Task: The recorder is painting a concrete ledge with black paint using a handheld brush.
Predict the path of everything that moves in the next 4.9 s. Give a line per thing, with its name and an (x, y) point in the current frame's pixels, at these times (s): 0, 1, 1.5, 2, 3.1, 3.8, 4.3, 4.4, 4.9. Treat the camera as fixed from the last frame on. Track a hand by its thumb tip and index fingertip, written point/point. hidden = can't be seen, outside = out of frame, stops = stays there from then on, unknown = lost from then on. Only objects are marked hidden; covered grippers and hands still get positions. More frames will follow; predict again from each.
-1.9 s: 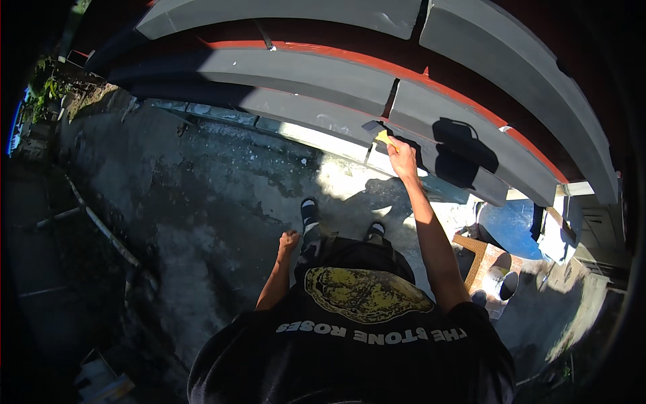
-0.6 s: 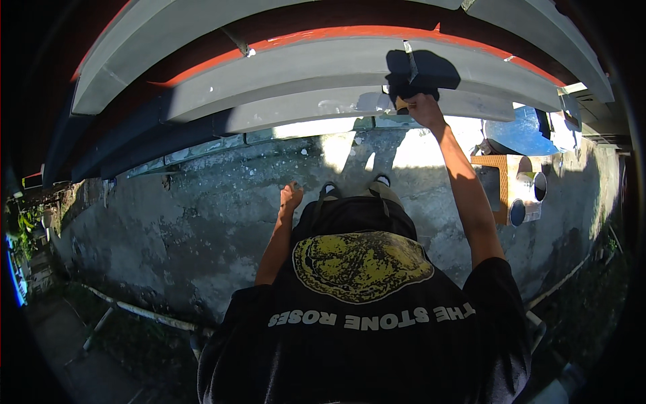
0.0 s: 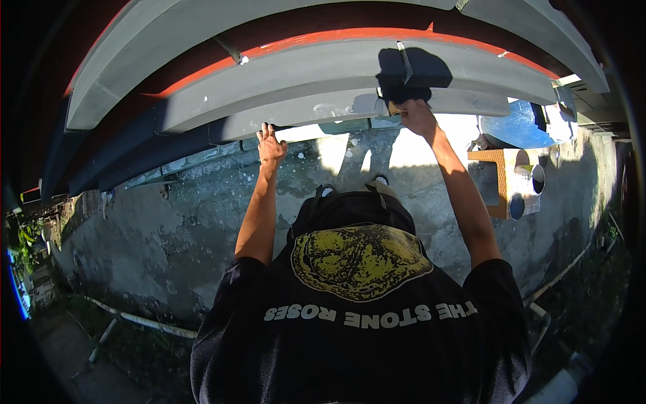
paintbrush with yellow and orange handle: (395, 107) (370, 97) (383, 95) (385, 96) (335, 111) (381, 101) (347, 108) (370, 106) (347, 108)
left hand: (282, 143)/(268, 124) (283, 143)/(271, 124) (283, 142)/(272, 124) (284, 141)/(271, 125) (283, 151)/(276, 131) (265, 154)/(254, 133) stops
right hand: (405, 112)/(396, 102) (383, 102)/(377, 96) (393, 98)/(389, 93) (390, 98)/(388, 94) (332, 112)/(337, 106) (373, 99)/(379, 96) (349, 108)/(352, 106) (362, 106)/(366, 103) (347, 111)/(351, 109)

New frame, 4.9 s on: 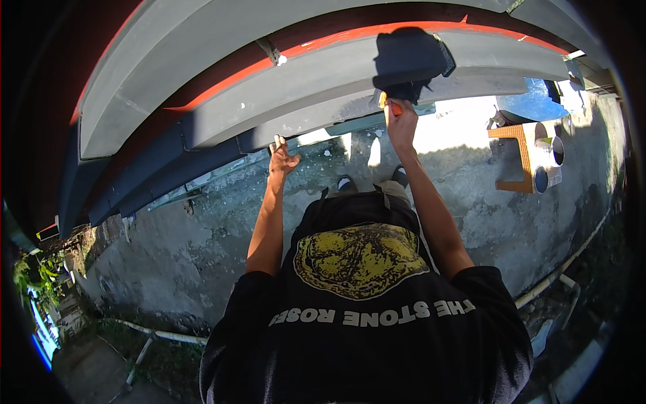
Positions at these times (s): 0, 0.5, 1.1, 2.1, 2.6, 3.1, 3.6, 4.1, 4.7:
paintbrush with yellow and orange handle: (385, 102) (372, 112) (357, 115) (379, 102) (370, 104) (385, 95) (368, 96) (422, 85) (382, 93)
right hand: (385, 105)/(388, 102) (380, 114)/(381, 110) (362, 114)/(364, 111) (383, 102)/(384, 101) (377, 106)/(379, 104) (392, 95)/(392, 95) (370, 100)/(369, 95) (418, 78)/(425, 85) (381, 96)/(382, 90)

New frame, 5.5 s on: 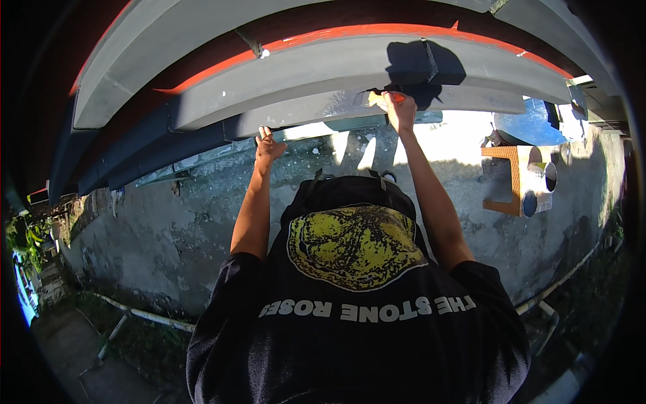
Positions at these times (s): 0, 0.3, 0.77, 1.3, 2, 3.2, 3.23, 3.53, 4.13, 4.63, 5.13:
paintbrush with yellow and orange handle: (378, 98) (401, 94) (398, 95) (376, 93) (336, 98) (303, 108) (296, 109) (381, 99) (360, 98) (317, 101) (407, 96)
right hand: (388, 94)/(390, 93) (396, 92)/(398, 89) (392, 91)/(394, 90) (382, 90)/(385, 89) (343, 94)/(348, 93) (321, 104)/(321, 103) (304, 106)/(304, 106) (386, 97)/(384, 97) (366, 97)/(366, 99) (324, 96)/(324, 98) (403, 93)/(403, 92)

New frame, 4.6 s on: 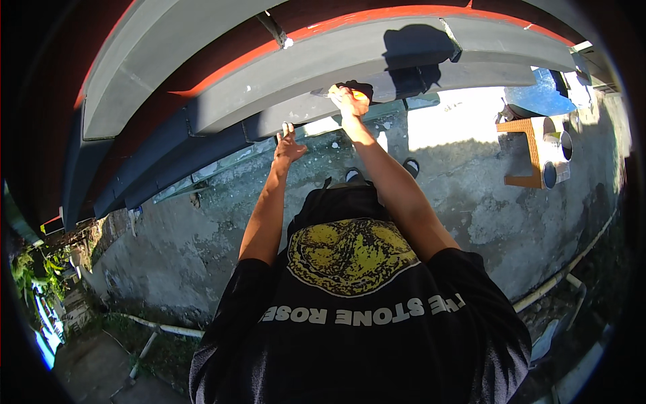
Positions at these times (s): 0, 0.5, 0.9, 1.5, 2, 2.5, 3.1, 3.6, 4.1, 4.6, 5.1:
paintbrush with yellow and orange handle: (336, 93) (423, 78) (399, 88) (364, 93) (419, 74) (418, 73) (394, 85) (316, 118) (379, 85) (371, 99) (422, 83)
right hand: (343, 87)/(342, 89) (420, 75)/(418, 75) (400, 85)/(402, 84) (364, 92)/(367, 90) (415, 69)/(422, 71) (412, 75)/(418, 76) (392, 81)/(397, 81) (314, 119)/(318, 116) (383, 87)/(385, 83) (371, 103)/(374, 101) (417, 84)/(420, 85)

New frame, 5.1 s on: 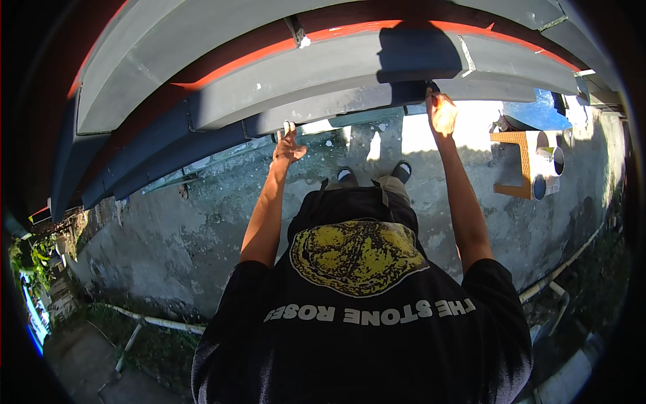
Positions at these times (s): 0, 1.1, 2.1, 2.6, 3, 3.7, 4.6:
paintbrush with yellow and orange handle: (432, 95) (414, 101) (387, 96) (377, 104) (402, 91) (429, 87) (368, 96)
right hand: (428, 95)/(430, 96) (412, 100)/(414, 99) (387, 99)/(388, 96) (379, 100)/(380, 98) (401, 85)/(402, 84) (420, 81)/(422, 80) (366, 94)/(369, 89)

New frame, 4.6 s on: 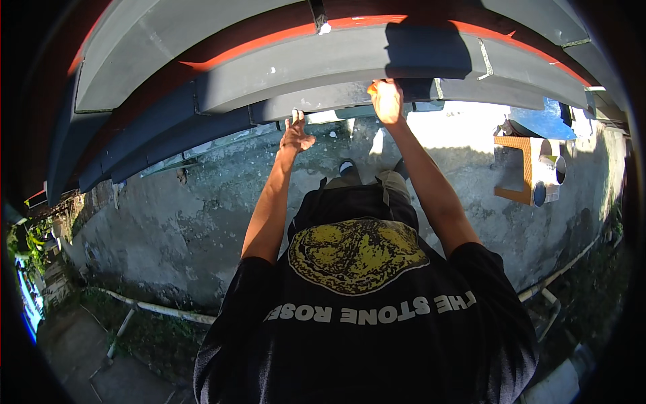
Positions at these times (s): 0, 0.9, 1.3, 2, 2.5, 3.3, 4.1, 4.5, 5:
paintbrush with yellow and orange handle: (373, 89) (395, 82) (370, 92) (348, 98) (420, 96) (383, 83) (375, 96) (411, 103) (358, 98)
right hand: (371, 87)/(374, 82) (396, 74)/(401, 76) (370, 91)/(372, 87) (347, 103)/(347, 98) (418, 96)/(418, 94) (380, 82)/(384, 82) (374, 93)/(376, 88) (408, 99)/(411, 101) (358, 96)/(360, 97)

